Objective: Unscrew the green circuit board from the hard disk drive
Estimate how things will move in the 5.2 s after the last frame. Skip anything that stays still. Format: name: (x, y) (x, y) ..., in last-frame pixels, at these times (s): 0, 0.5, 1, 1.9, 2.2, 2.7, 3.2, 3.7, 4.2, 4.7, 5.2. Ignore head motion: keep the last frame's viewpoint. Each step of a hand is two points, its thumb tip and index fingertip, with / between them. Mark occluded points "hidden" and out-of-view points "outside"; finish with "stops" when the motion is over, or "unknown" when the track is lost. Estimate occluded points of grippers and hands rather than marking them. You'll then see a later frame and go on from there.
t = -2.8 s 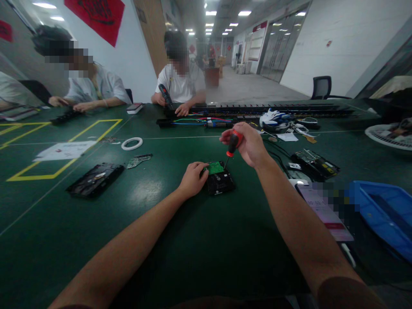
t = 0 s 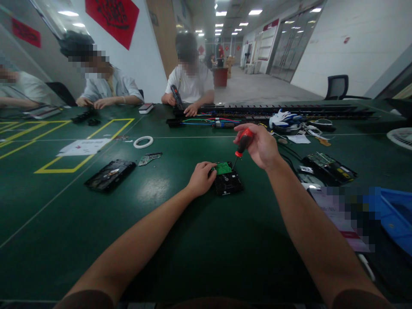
right hand: (249, 124)/(238, 129) (245, 127)/(242, 131) (245, 126)/(238, 129) (245, 126)/(239, 130) (250, 123)/(240, 130) (247, 125)/(244, 130) (243, 127)/(240, 130) (249, 123)/(241, 126) (236, 132)/(242, 129) (239, 127)/(241, 132) (240, 126)/(241, 129)

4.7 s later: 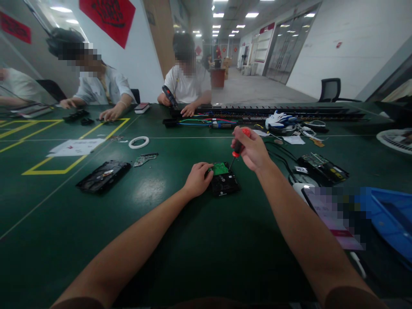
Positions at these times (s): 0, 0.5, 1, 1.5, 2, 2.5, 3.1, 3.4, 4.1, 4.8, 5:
red and black screwdriver: (238, 148) (238, 146) (242, 149) (244, 153) (250, 147) (237, 156) (230, 161) (231, 160) (243, 171) stops
right hand: (235, 127)/(237, 132) (236, 126)/(237, 129) (248, 119)/(244, 134) (251, 124)/(248, 141) (238, 124)/(249, 130) (231, 165)/(233, 164) (225, 169)/(230, 169) (226, 168)/(230, 168) (226, 169)/(232, 169) (229, 165)/(229, 165) (228, 165)/(228, 165)

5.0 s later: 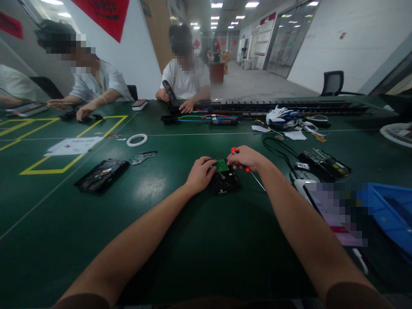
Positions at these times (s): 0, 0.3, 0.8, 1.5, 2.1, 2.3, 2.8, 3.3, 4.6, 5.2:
red and black screwdriver: (245, 167) (244, 168) (256, 160) (253, 163) stops
left hand: (214, 167)/(217, 161) (214, 167)/(217, 161) (223, 172)/(224, 165) (230, 191)/(232, 172) (227, 169)/(227, 171) (226, 169)/(227, 171) (226, 170)/(229, 171) (225, 169)/(228, 170) (225, 169)/(226, 167) (226, 172)/(226, 167)
right hand: (228, 162)/(229, 163) (228, 163)/(229, 164) (238, 150)/(243, 145) (240, 156)/(239, 156) stops

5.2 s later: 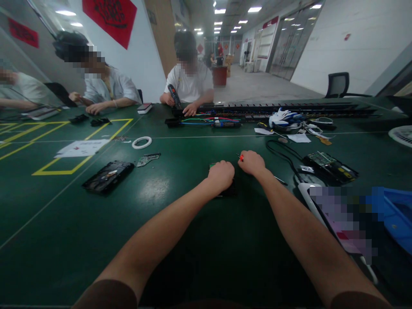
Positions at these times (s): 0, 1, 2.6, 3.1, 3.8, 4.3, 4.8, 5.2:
red and black screwdriver: (255, 167) (274, 125) (294, 160) stops
hard drive with green circuit board: (225, 186) (226, 185) (225, 179) (212, 171) (217, 174) stops
small black and yellow screwdriver: hidden hidden hidden (248, 153) (242, 160) (241, 160) (243, 161) (245, 169)
left hand: (229, 175)/(229, 170) (229, 173)/(229, 170) (244, 196)/(227, 166) (216, 186)/(214, 168) (216, 189)/(218, 171) (214, 189)/(220, 169) (214, 189)/(220, 181) (214, 188)/(218, 182)
right hand: (241, 160)/(242, 158) (268, 131)/(279, 117) (296, 135)/(300, 131) (242, 154)/(243, 158) (240, 161)/(240, 160) (240, 161)/(240, 161) (241, 160)/(241, 161) (242, 169)/(241, 168)

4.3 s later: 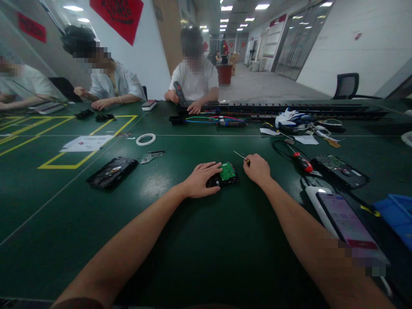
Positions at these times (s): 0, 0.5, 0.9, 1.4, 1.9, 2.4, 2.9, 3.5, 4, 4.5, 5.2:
small black and yellow screwdriver: (247, 160) (248, 161) (250, 170) (250, 173) (241, 178) (237, 180) (235, 183) (244, 177) (256, 164) (245, 166) (242, 166)
left hand: (219, 189)/(225, 169) (219, 189)/(225, 181) (219, 188)/(223, 182) (222, 189)/(224, 171) (223, 193)/(227, 174) (223, 193)/(226, 174) (223, 192)/(226, 174) (223, 193)/(227, 174) (223, 188)/(226, 168) (222, 189)/(228, 173) (223, 190)/(229, 173)
right hand: (245, 161)/(245, 162) (247, 160)/(246, 161) (248, 169)/(246, 168) (247, 173)/(247, 175) (238, 178)/(237, 181) (233, 180)/(233, 180) (233, 182)/(233, 182) (242, 179)/(241, 172) (249, 165)/(258, 158) (238, 168)/(243, 156) (237, 168)/(239, 154)

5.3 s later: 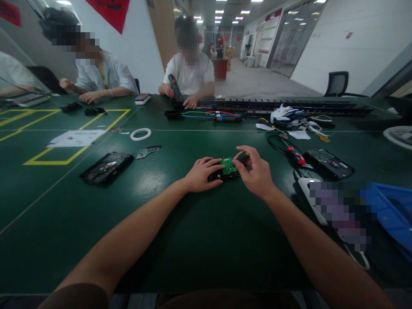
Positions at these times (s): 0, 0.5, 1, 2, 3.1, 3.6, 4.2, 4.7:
small black and yellow screwdriver: (240, 158) (237, 158) (229, 152) stops
right hand: (235, 161)/(235, 148) (233, 161)/(231, 147) (229, 152)/(221, 140) (231, 153)/(223, 149) (229, 151)/(227, 152) (228, 153)/(225, 152) (233, 151)/(222, 146) (227, 151)/(226, 147)

